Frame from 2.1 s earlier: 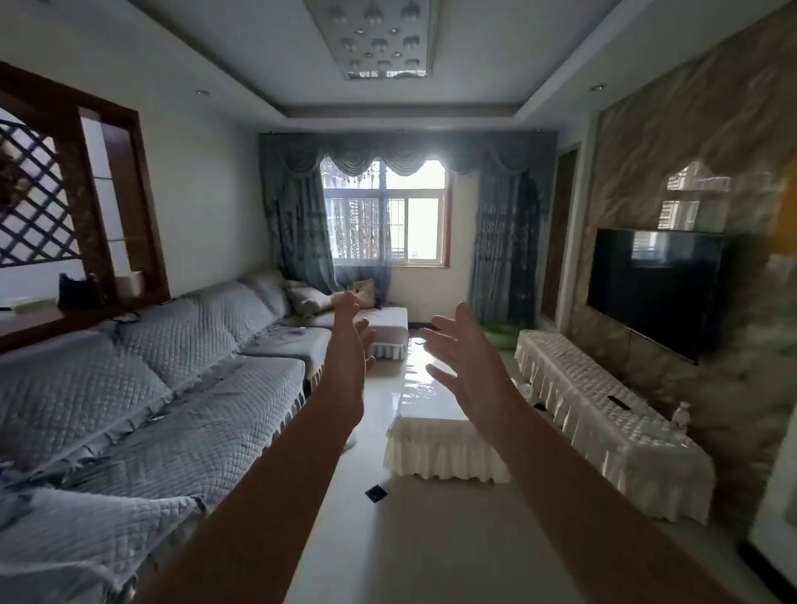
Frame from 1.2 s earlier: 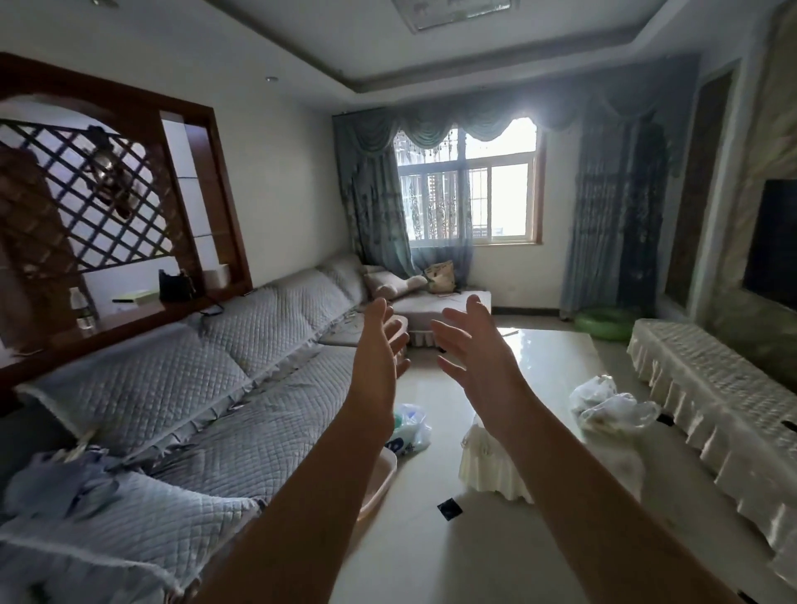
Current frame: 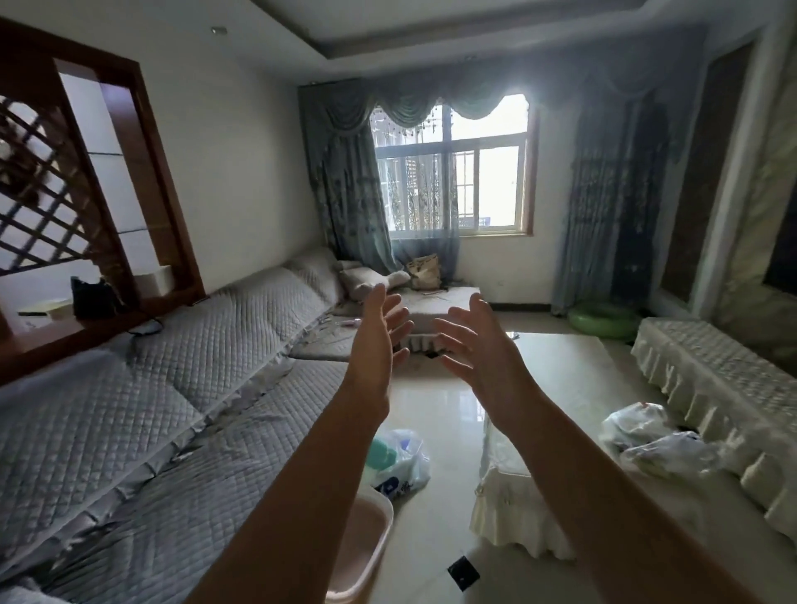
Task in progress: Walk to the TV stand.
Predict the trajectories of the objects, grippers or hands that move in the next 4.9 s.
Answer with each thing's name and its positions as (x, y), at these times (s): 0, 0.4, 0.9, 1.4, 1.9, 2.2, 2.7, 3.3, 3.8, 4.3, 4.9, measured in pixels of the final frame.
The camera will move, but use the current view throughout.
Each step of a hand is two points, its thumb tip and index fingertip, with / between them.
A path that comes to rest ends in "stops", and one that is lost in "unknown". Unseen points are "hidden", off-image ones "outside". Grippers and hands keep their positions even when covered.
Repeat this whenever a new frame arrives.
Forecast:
left hand: (382, 286)/(408, 294) (387, 272)/(408, 281) (398, 248)/(406, 254) (386, 240)/(396, 243) (366, 234)/(378, 238) (355, 234)/(366, 237) (379, 227)/(387, 230) (409, 225)/(414, 229) (419, 218)/(425, 221) (426, 217)/(431, 220) (436, 215)/(440, 218)
right hand: (468, 297)/(441, 306) (466, 276)/(448, 285) (444, 255)/(429, 261) (422, 241)/(413, 246) (396, 236)/(392, 240) (387, 233)/(384, 237) (407, 228)/(403, 231) (441, 227)/(438, 231) (441, 222)/(440, 226) (447, 218)/(444, 223) (454, 215)/(449, 216)

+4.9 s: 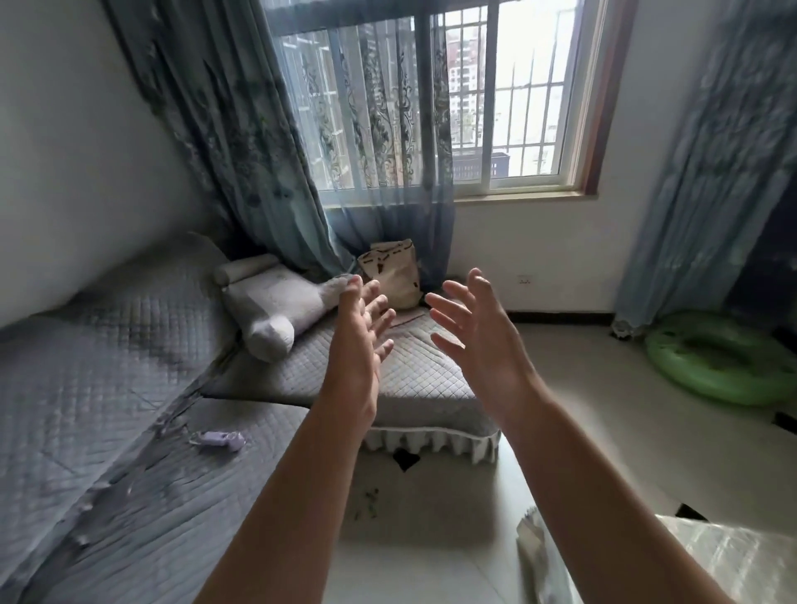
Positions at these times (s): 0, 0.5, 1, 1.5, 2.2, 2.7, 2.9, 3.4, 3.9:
left hand: (355, 278)/(384, 274) (375, 222)/(400, 223) (383, 180)/(411, 184) (417, 172)/(441, 179) (504, 148)/(525, 154) (576, 144)/(597, 154) (601, 156)/(624, 170) (628, 169)/(658, 188) (628, 265)/(643, 291)
right hand: (463, 276)/(433, 281) (450, 230)/(434, 238) (459, 193)/(448, 200) (480, 182)/(467, 189) (561, 158)/(552, 167) (624, 159)/(625, 170) (641, 171)/(645, 184) (660, 202)/(671, 212) (647, 290)/(655, 303)

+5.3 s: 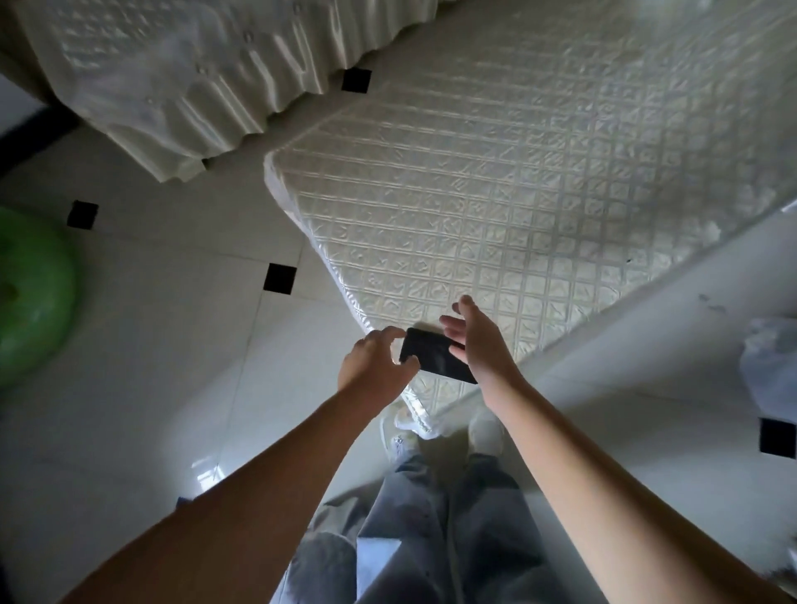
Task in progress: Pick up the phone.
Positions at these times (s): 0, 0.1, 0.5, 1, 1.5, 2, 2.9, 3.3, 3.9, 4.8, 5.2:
black smartphone: (437, 355) (437, 355) (455, 358) (459, 351) (475, 300) (403, 11) hidden hidden hidden hidden hidden
left hand: (416, 353)/(405, 328) (424, 363)/(416, 332) (429, 375)/(453, 332) (469, 371)/(448, 342) (482, 293)/(493, 302) outside unknown
right hand: (462, 298)/(443, 306) (469, 305)/(453, 314) (489, 309)/(474, 319) (498, 304)/(483, 313) (546, 235)/(510, 247) outside unknown

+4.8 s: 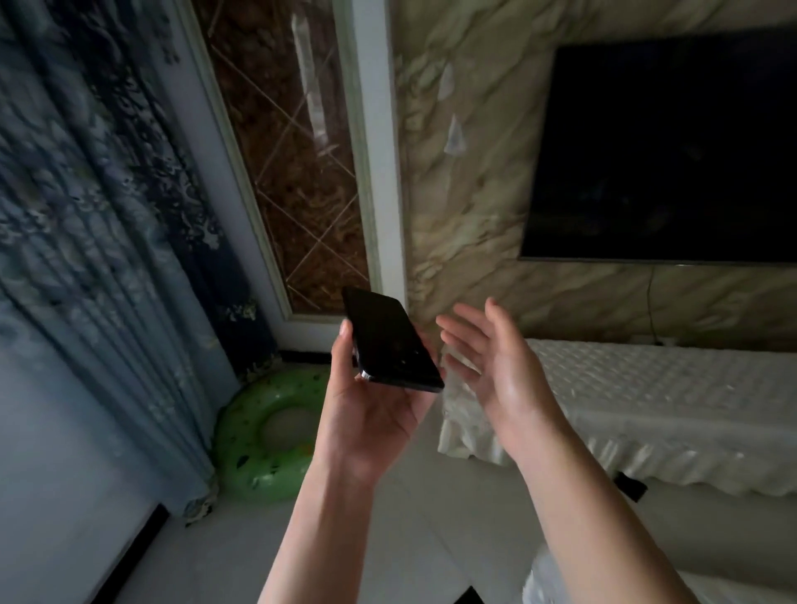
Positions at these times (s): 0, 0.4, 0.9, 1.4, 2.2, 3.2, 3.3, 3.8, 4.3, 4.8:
black smartphone: (390, 340) (434, 264) (465, 211) (545, 204) (698, 193) (747, 182) (747, 187) (679, 199) (647, 237) (622, 298)
left hand: (362, 317)/(418, 319) (415, 246)/(455, 255) (456, 198)/(480, 212) (544, 189)/(558, 210) (695, 175)/(707, 198) (744, 166)/(753, 184) (741, 173)/(751, 189) (681, 186)/(679, 205) (647, 229)/(650, 242) (624, 290)/(626, 305)
right hand: (484, 301)/(450, 302) (518, 245)/(495, 249) (545, 212)/(536, 220) (611, 207)/(601, 214) (781, 193)/(757, 196) outside outside (720, 200)/(701, 210) (694, 225)/(677, 234) (657, 292)/(643, 302)

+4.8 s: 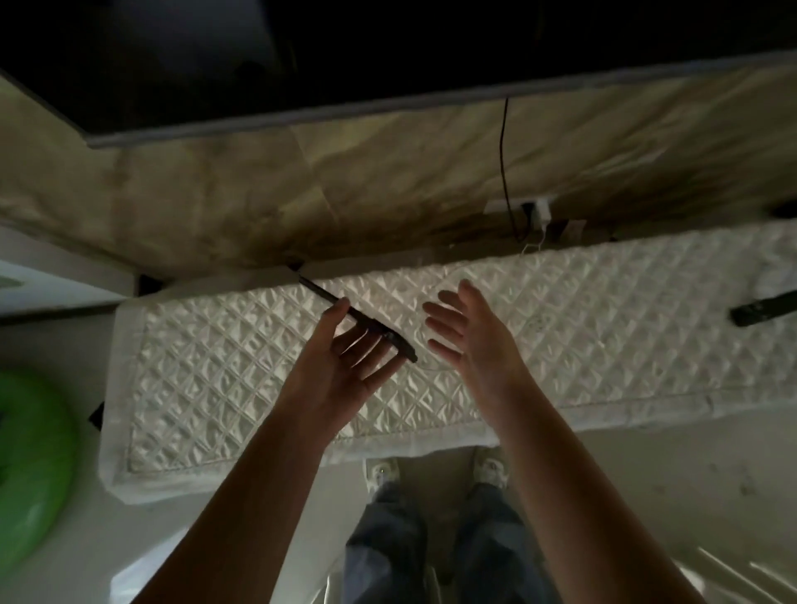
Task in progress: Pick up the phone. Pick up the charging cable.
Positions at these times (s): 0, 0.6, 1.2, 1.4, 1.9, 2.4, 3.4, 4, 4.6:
black smartphone: (360, 318) (453, 330) (534, 308) (537, 308) (546, 312) (528, 322) (428, 346) (409, 359) (405, 360)
white charging cable: (430, 311) (430, 311) (430, 311) (430, 311) (430, 311) (566, 305) (473, 314) (455, 330) (455, 330)
left hand: (357, 305)/(380, 324) (461, 321)/(468, 332) (547, 300)/(547, 313) (549, 299)/(550, 311) (559, 303)/(557, 315) (546, 315)/(544, 327) (434, 347)/(439, 347) (417, 363)/(420, 357) (420, 366)/(410, 354)
right hand: (458, 283)/(433, 293) (561, 310)/(534, 313) (604, 315)/(587, 316) (602, 314)/(586, 316) (586, 328)/(573, 334) (547, 317)/(544, 322) (472, 315)/(460, 327) (490, 345)/(486, 347) (457, 322)/(448, 327)

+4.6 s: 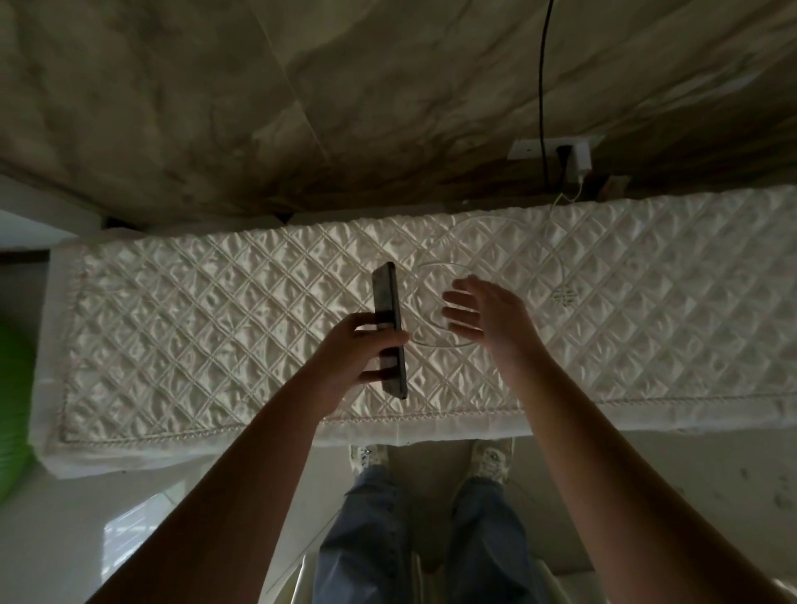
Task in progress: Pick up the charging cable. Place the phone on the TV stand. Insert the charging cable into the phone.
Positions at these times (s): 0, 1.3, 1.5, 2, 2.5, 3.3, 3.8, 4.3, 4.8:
black smartphone: (390, 328) (271, 302) (286, 290) (289, 270) stops
white charging cable: (442, 305) (442, 305) (442, 305) (442, 305) (442, 305) (442, 305) (442, 305) (480, 293) (466, 293)
left hand: (408, 337)/(397, 320) (263, 305)/(274, 297) (272, 292)/(278, 281) (267, 285)/(274, 267) (258, 276)/(266, 272) (290, 256)/(299, 266) (465, 312)/(469, 313) (503, 340)/(495, 334) (463, 341)/(457, 335)
right hand: (464, 281)/(451, 287) (271, 345)/(262, 313) (288, 318)/(290, 291) (285, 290)/(280, 289) (289, 289)/(287, 287) (367, 258)/(380, 255) (535, 309)/(529, 301) (535, 329)/(519, 330) (493, 335)/(482, 331)

